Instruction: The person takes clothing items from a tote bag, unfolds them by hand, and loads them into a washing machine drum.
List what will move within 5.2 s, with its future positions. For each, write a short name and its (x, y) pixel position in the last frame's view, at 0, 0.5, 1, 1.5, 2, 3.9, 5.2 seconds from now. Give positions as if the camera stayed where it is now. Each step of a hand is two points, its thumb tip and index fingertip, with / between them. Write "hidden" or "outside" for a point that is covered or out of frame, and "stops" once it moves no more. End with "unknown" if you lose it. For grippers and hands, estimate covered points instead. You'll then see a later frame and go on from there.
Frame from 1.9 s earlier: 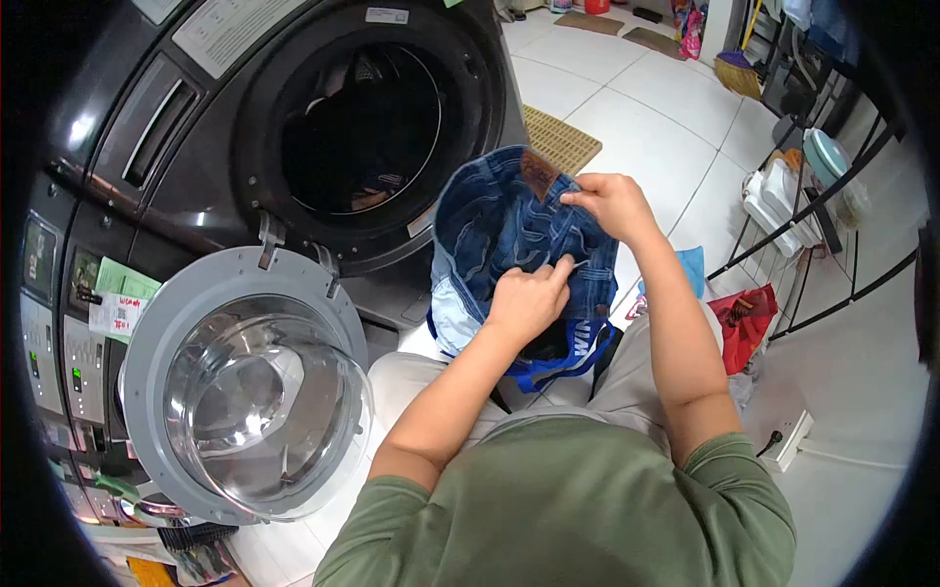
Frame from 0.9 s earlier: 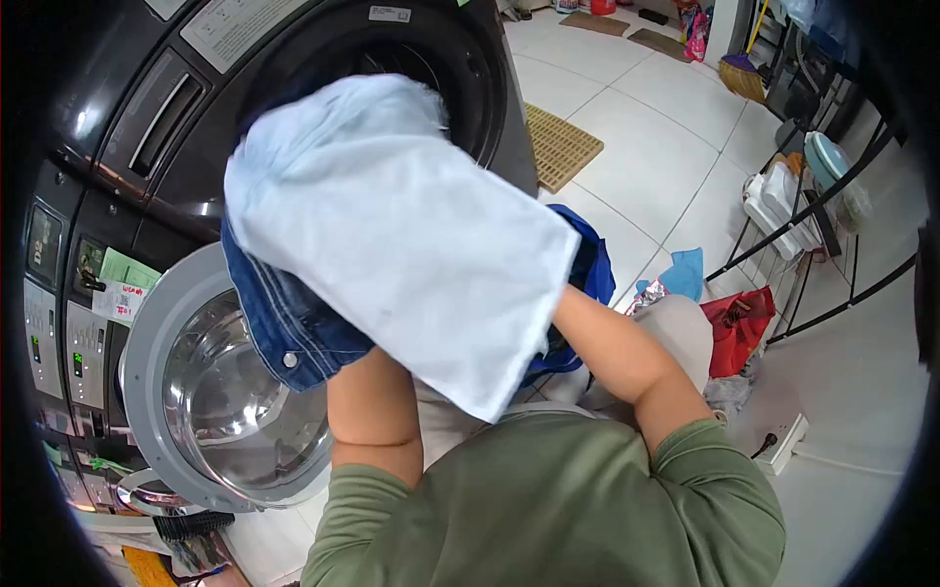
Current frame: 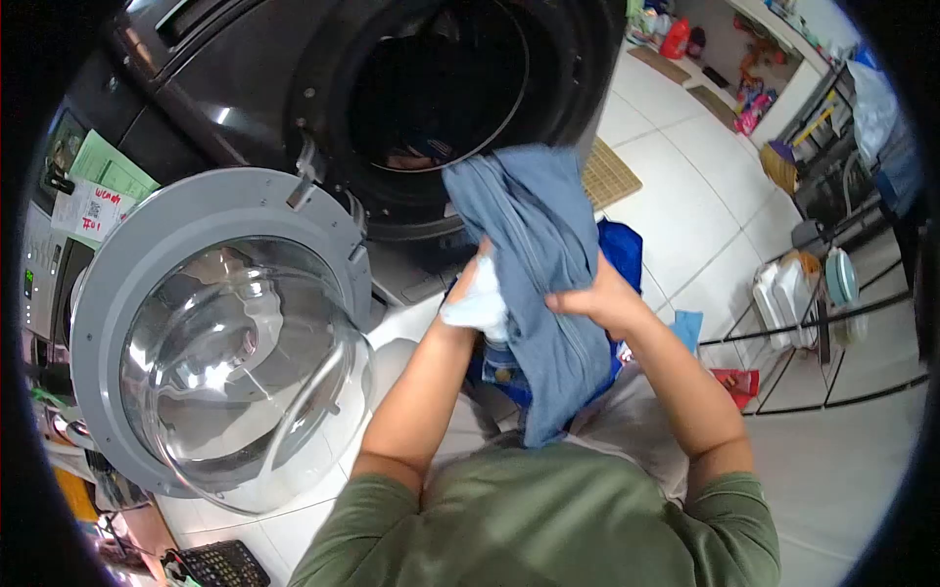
dark blue jeans with white pockets: (535, 271) (436, 52) stops
blue tote bag: (573, 301) (573, 301) (544, 311) (540, 301) (541, 312) stops
black garment: (562, 324) (562, 324) (547, 323) (579, 294) (576, 221) hidden hidden
red and black garment: (540, 335) (540, 335) (540, 335) (540, 335) (540, 335) (443, 113) hidden
olive green pants: hidden (483, 333) (483, 333) (483, 333) (483, 333) (483, 333) (560, 330)
left hand: (489, 232)/(524, 233) (426, 206)/(418, 185) (479, 283)/(461, 246) (487, 254)/(463, 239) (565, 267)/(538, 198) (408, 195)/(409, 190) (543, 262)/(563, 253)
right hand: (552, 302)/(560, 236) (499, 53)/(512, 43) (573, 352)/(572, 331) (647, 245)/(650, 240) (571, 148)/(566, 109) (475, 116)/(480, 112) (582, 244)/(575, 245)

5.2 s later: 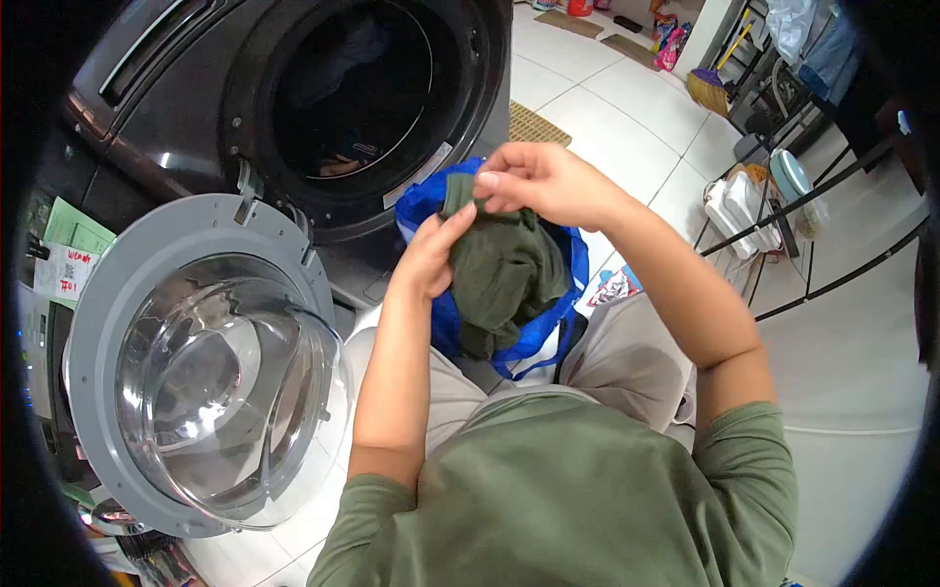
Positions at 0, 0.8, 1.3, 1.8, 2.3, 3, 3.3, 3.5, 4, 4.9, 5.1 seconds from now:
olive green pants: (502, 271) (496, 280) (503, 279) (524, 306) (557, 309) (539, 263) (585, 185) (574, 182) (523, 186) (547, 222) (552, 263)
left hand: (464, 209)/(486, 201) (568, 304)/(563, 258) (573, 334)/(604, 304) (602, 372)/(619, 346) (517, 307)/(508, 297) (560, 183)/(568, 197) (576, 227)/(553, 184) (548, 167)/(550, 182) (504, 80)/(508, 108) (688, 251)/(671, 238) (657, 282)/(657, 254)
right hand: (489, 179)/(488, 185) (515, 268)/(516, 282) (534, 259)/(526, 255) (517, 272)/(508, 255) (568, 323)/(554, 317) (565, 313)/(563, 256) (611, 93)/(600, 77) (605, 47)/(616, 29) (573, 230)/(579, 194) (502, 248)/(499, 236) (506, 271)/(499, 266)

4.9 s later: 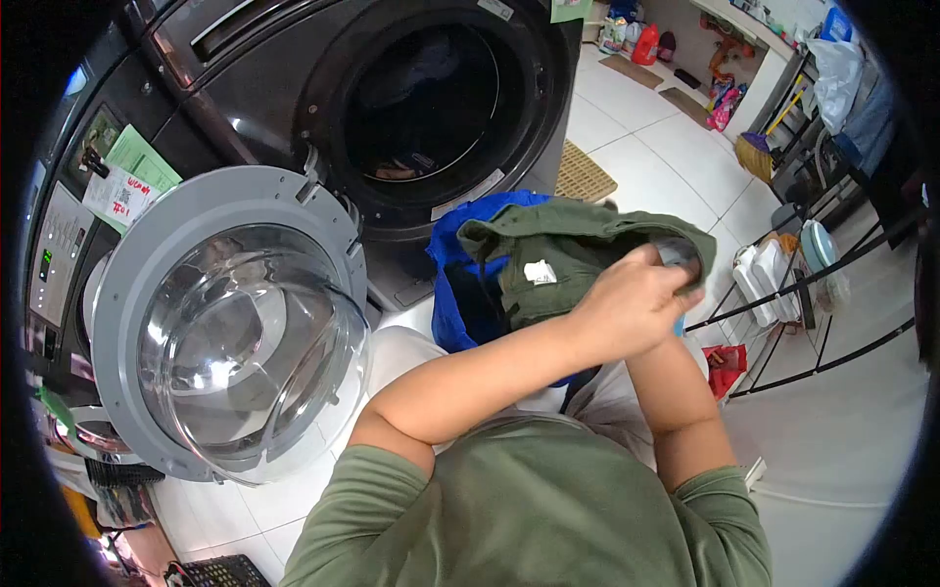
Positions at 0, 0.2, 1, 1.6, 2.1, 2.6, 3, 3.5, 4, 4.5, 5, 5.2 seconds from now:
olive green pants: (580, 257) (577, 298) (545, 256) (522, 228) (443, 97) (385, 152) stops
black garment with white label: hidden hidden (540, 327) (540, 327) (540, 327) (540, 327) (534, 313) (551, 216) (466, 205) (428, 149) hidden hidden
royal blue shirt: hidden hidden hidden hidden hidden hidden hidden hidden hidden (499, 260) (531, 297) (527, 275)
left hand: (698, 300)/(686, 287) (669, 327)/(674, 303) unknown
right hand: (536, 274)/(535, 263) (536, 296)/(529, 291) unknown

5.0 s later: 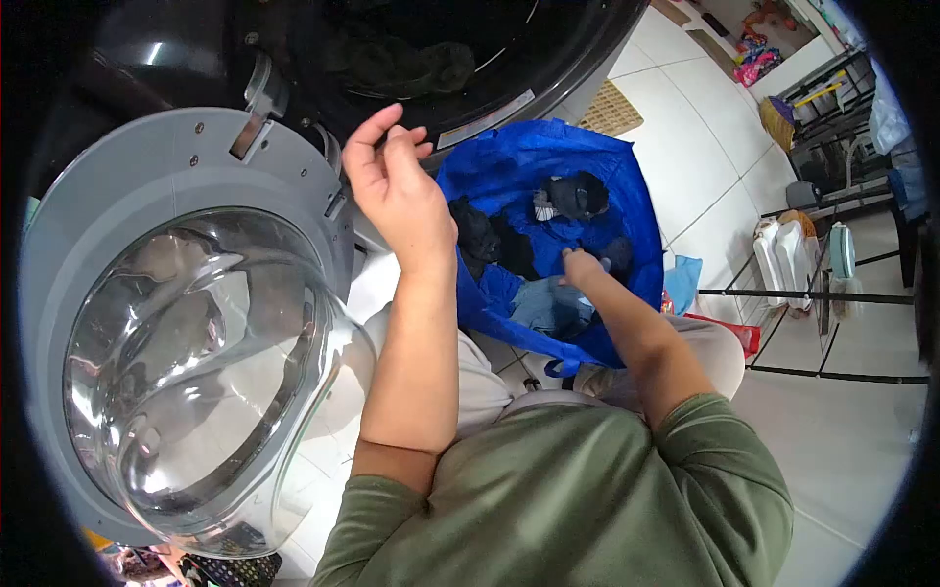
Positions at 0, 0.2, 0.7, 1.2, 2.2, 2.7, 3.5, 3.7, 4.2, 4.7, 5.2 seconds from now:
royal blue shirt: (555, 249) (567, 237) (728, 151) (643, 164) (463, 23) stops
small black garment: hidden hidden hidden hidden (534, 248) (534, 248) (534, 248) (532, 251) (589, 203) (666, 232) (543, 176)
left hand: (397, 129)/(391, 111) (432, 127)/(439, 111) (600, 256)/(566, 167) (524, 179)/(515, 155) (419, 132)/(425, 111) (431, 118)/(447, 110) (382, 141)/(377, 124) (385, 125)/(391, 107) (439, 118)/(451, 110) (631, 276)/(607, 191) (438, 121)/(475, 126)
right hand: (563, 276)/(569, 262) (583, 243)/(582, 229) unknown

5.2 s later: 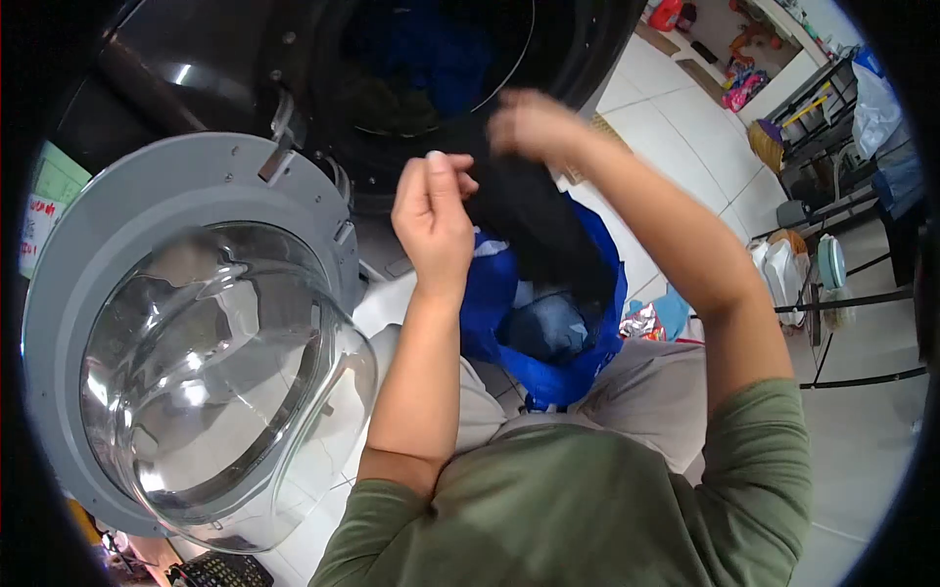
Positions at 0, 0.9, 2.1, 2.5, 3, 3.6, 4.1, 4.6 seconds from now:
blue tote bag: (540, 301) (540, 301) (540, 301) (540, 301) (542, 280) (537, 273) (553, 286) (553, 286)
royal blue shirt: hidden (550, 303) (557, 300) (446, 52) stops
left hand: (436, 159)/(466, 163) (546, 273)/(531, 275) (540, 164)/(541, 165) (486, 183)/(488, 176) (478, 280)/(439, 240) (487, 269)/(468, 239) (497, 276)/(474, 249) (483, 243)/(472, 245)
right hand: (476, 125)/(476, 128) (555, 264)/(563, 256) (586, 312)/(585, 272) outside (570, 281)/(572, 267) (557, 215)/(564, 212) (613, 196)/(608, 192) (575, 226)/(582, 233)

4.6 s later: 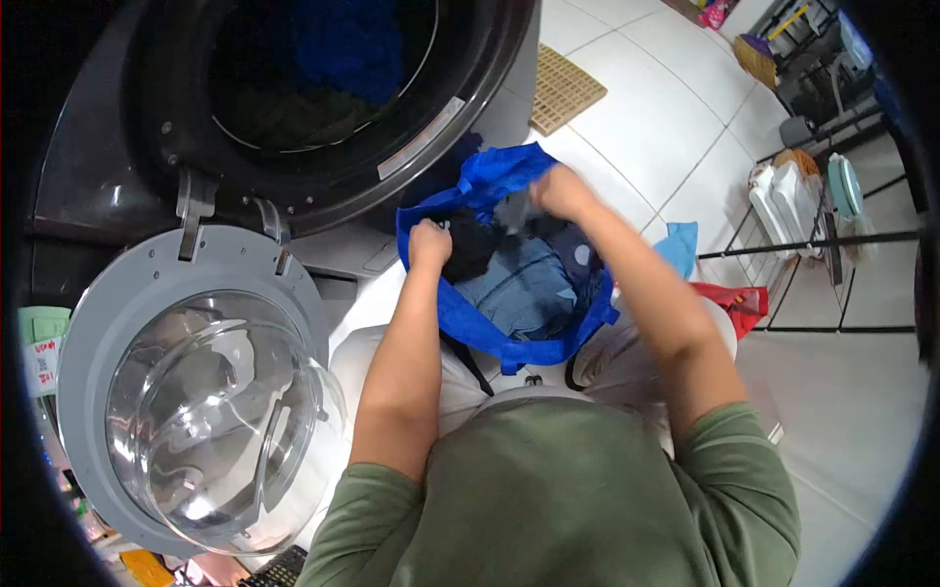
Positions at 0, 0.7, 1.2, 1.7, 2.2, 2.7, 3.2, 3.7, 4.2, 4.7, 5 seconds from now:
blue tote bag: (508, 257) (508, 257) (508, 257) (523, 259) (572, 305) stops
gray patterned underwear: (517, 210) (540, 147) (364, 57) hidden hidden hidden hidden hidden hidden hidden hidden
black underwear with lettering: (466, 245) (496, 168) (337, 102) (283, 112) (283, 112) (283, 112) hidden hidden hidden hidden hidden
blue jeans with light blue pockets: (521, 286) (521, 286) (521, 286) (518, 275) (506, 222) (558, 221) (569, 238) (589, 255) (602, 209) (603, 237) (617, 222)
left hand: (443, 226)/(434, 230) (537, 163)/(523, 130) (258, 78)/(297, 56) (532, 319)/(518, 269) (432, 183)/(450, 174) (471, 186)/(472, 188) (513, 267)/(509, 263) (549, 247)/(487, 199) (562, 261)/(528, 247) (582, 115)/(582, 99) (537, 195)/(533, 191)
right hand: (531, 189)/(543, 194) (539, 176)/(530, 147) (587, 176)/(583, 159) (627, 260)/(629, 234) (593, 282)/(574, 196) (640, 161)/(630, 155) (620, 166)/(627, 139) (607, 129)/(598, 140) (686, 110)/(671, 96) (583, 173)/(591, 160) (647, 118)/(633, 113)

